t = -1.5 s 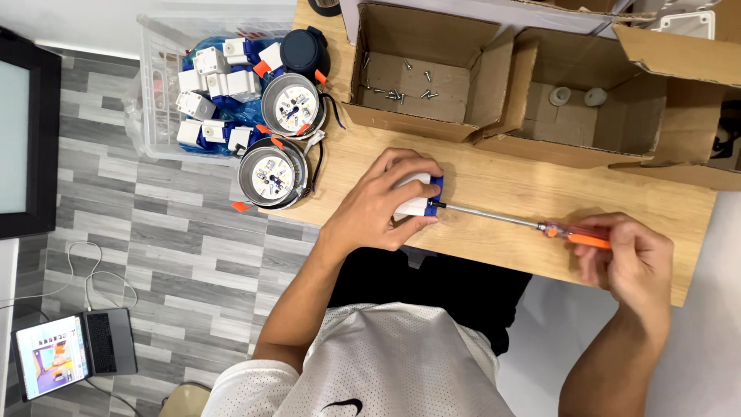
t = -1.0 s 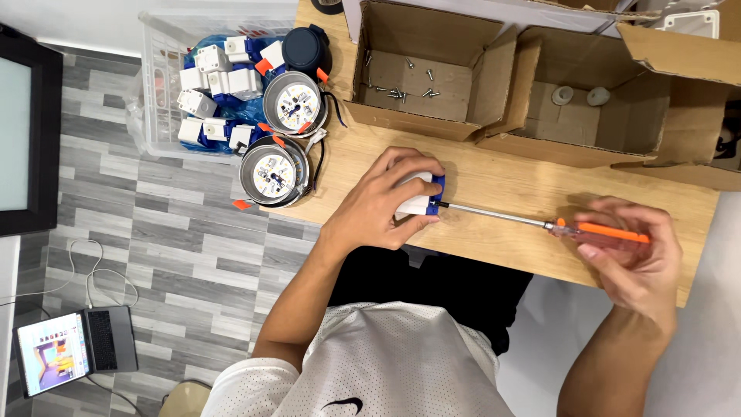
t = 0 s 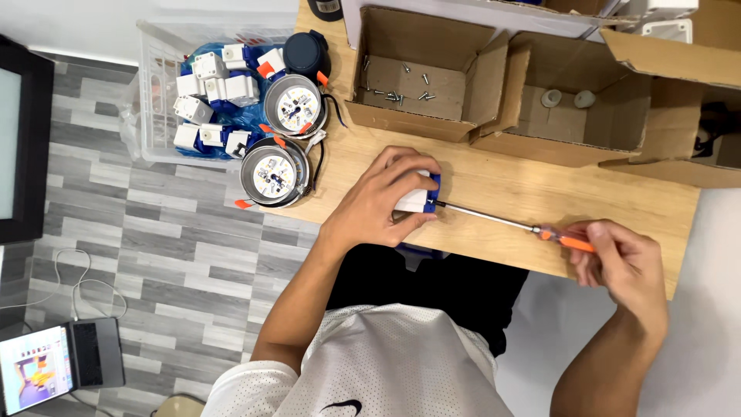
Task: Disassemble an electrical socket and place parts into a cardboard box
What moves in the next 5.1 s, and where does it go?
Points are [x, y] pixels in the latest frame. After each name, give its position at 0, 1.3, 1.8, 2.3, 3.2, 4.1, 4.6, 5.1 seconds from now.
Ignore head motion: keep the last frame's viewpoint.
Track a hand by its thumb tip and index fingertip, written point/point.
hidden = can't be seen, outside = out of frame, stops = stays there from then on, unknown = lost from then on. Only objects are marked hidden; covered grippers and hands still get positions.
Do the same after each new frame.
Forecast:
orange-handled screwdriver: [533, 228] [560, 197] [552, 194] [553, 196] [554, 222] [530, 235] [525, 238] [523, 240]
white socket housing: [411, 192] [408, 210] [414, 215] [416, 209] [397, 207] [391, 214] stops
blue socket front with black core: [433, 193] [431, 207] [438, 217] [443, 212] [420, 211] [417, 220] stops
left hand: [437, 213]/[433, 189] [423, 218]/[425, 214] [443, 193]/[445, 194] [441, 185]/[443, 154] [426, 232]/[420, 213] [415, 234]/[425, 219] stops
right hand: [594, 223]/[570, 233] [618, 223]/[619, 217] [608, 210]/[611, 201] [618, 210]/[620, 196] [628, 245]/[626, 238] [595, 252]/[591, 252] [581, 249]/[571, 259] [556, 267]/[572, 266]

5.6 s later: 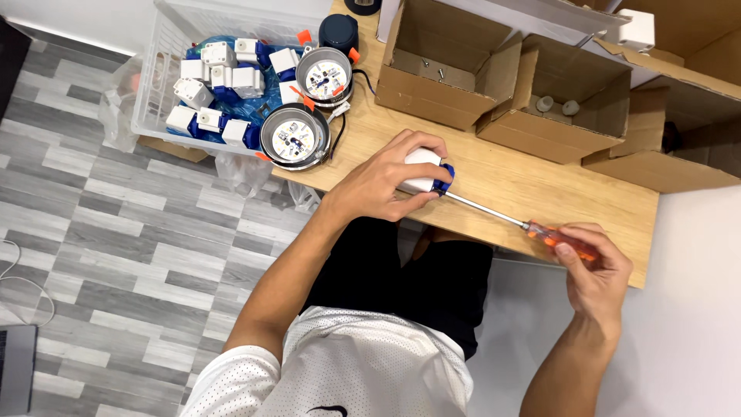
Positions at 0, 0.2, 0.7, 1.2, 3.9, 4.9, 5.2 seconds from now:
orange-handled screwdriver: [522, 225] [523, 222] [522, 223] [518, 226] [540, 205] [516, 222] [516, 221]
blue socket front with black core: [443, 178] [444, 179] [444, 179] [444, 180] [428, 179] [438, 167] [441, 167]
left hand: [437, 193]/[449, 180] [437, 192]/[450, 181] [438, 193]/[450, 181] [438, 195]/[452, 182] [425, 190]/[444, 180] [429, 179]/[443, 170] [433, 180]/[446, 168]
right hand: [560, 245]/[564, 232] [551, 246]/[562, 257] [564, 240]/[564, 231] [577, 230]/[551, 234] [564, 206]/[549, 222] [557, 248]/[564, 239] [553, 247]/[558, 230]

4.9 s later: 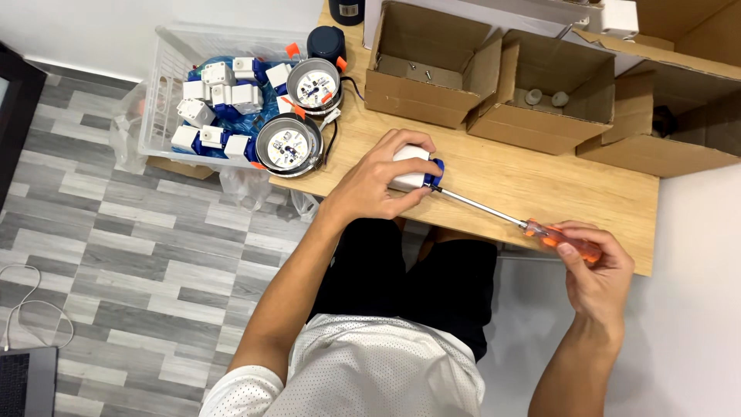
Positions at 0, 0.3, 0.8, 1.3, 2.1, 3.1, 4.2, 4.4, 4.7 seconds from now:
orange-handled screwdriver: [519, 222] [518, 221] [530, 220] [539, 207] [536, 185] [679, 159] [542, 207] [535, 213] [535, 215]
white socket housing: [410, 167] [411, 166] [410, 167] [410, 171] [419, 155] [411, 156] [416, 175] stops
blue socket front with black core: [434, 174] [436, 173] [435, 174] [432, 171] [438, 152] [432, 151] [438, 172] stops
small silver screw: hidden hidden hidden hidden [427, 207] [586, 85] hidden hidden hidden
left hand: [427, 186]/[439, 176] [431, 186]/[442, 174] [431, 186]/[443, 173] [430, 181]/[429, 178] [443, 172]/[436, 167] [434, 170]/[423, 125] [437, 188]/[440, 168] [434, 189]/[438, 175] [433, 189]/[442, 176]
right hand: [562, 246]/[568, 237] [556, 245]/[561, 228] [563, 250]/[577, 249] [573, 237]/[589, 238] [578, 207]/[597, 207] outside/[735, 189] [613, 219]/[612, 219] [605, 223]/[604, 225] [600, 226]/[600, 228]

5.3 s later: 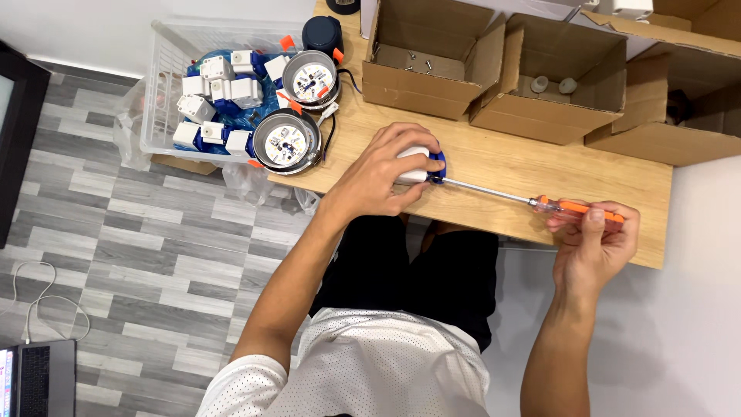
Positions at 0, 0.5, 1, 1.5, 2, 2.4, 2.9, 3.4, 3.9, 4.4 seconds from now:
right hand: [596, 206]/[594, 211] [591, 198]/[570, 224] [574, 197]/[571, 229] [560, 221]/[575, 204] [566, 206]/[547, 216] [552, 217]/[563, 218] [561, 203]/[563, 194] [576, 195]/[556, 202] [558, 221]/[568, 206] [564, 211]/[560, 206]

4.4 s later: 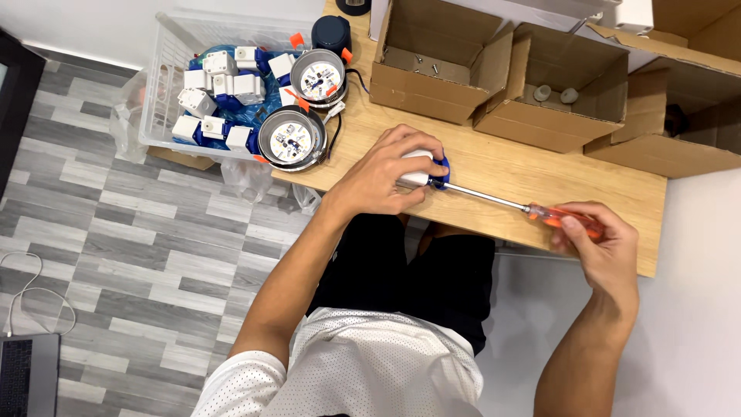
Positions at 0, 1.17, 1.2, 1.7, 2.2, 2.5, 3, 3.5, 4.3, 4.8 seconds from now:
orange-handled screwdriver: [524, 208] [524, 206] [525, 206] [524, 207] [522, 212] [528, 205] [523, 212] [540, 206] [540, 188] [541, 189]
left hand: [421, 186]/[446, 174] [424, 186]/[446, 174] [424, 186]/[446, 174] [426, 185]/[446, 174] [424, 185]/[446, 173] [424, 186]/[446, 174] [427, 185]/[446, 174] [430, 185]/[441, 174] [430, 177]/[436, 177] [441, 175]/[442, 176]
right hand: [563, 219]/[559, 213] [555, 234]/[569, 217] [555, 234]/[569, 213] [560, 234]/[571, 223] [578, 212]/[554, 218] [567, 233]/[583, 221] [572, 214]/[561, 220] [593, 223]/[595, 215] [593, 203]/[595, 198] [593, 204]/[596, 200]

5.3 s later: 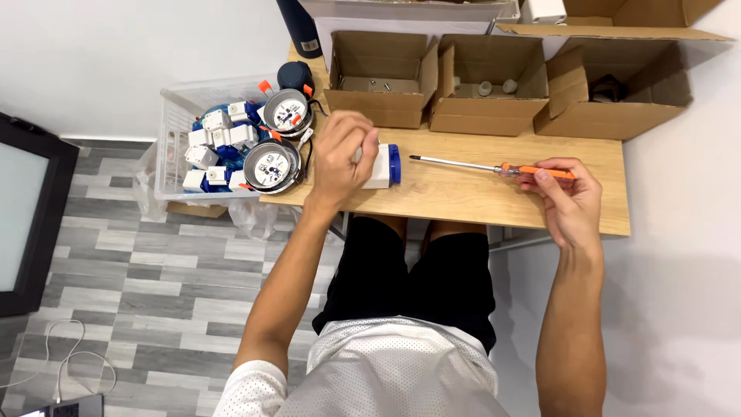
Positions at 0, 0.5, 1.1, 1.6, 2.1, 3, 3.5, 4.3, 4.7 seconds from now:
orange-handled screwdriver: [493, 168] [491, 173] [463, 168] stops
white socket housing: [374, 166] [374, 166] [391, 163] [417, 172] [394, 156] [385, 151] stops
blue socket front with black core: [395, 164] [395, 164] [409, 159] [433, 172] [434, 181] [440, 190] [441, 188] [444, 194] [434, 195]
black square gasket: hidden hidden hidden hidden hidden [440, 175] [447, 142] [545, 102] hidden
left hand: [374, 130]/[369, 150] [368, 90]/[358, 67] [395, 155]/[404, 141] [418, 162]/[428, 150] [389, 146]/[403, 137] [444, 164]/[449, 163] [430, 132]/[434, 130] [521, 111]/[508, 132] [620, 73]/[625, 83]
right hand: [540, 173]/[542, 165] [534, 177]/[536, 172] [485, 179]/[494, 172] [426, 199]/[435, 145] [430, 204]/[439, 157] [428, 207]/[454, 168] [428, 206]/[455, 166] [427, 208]/[447, 165] [427, 217]/[442, 168]

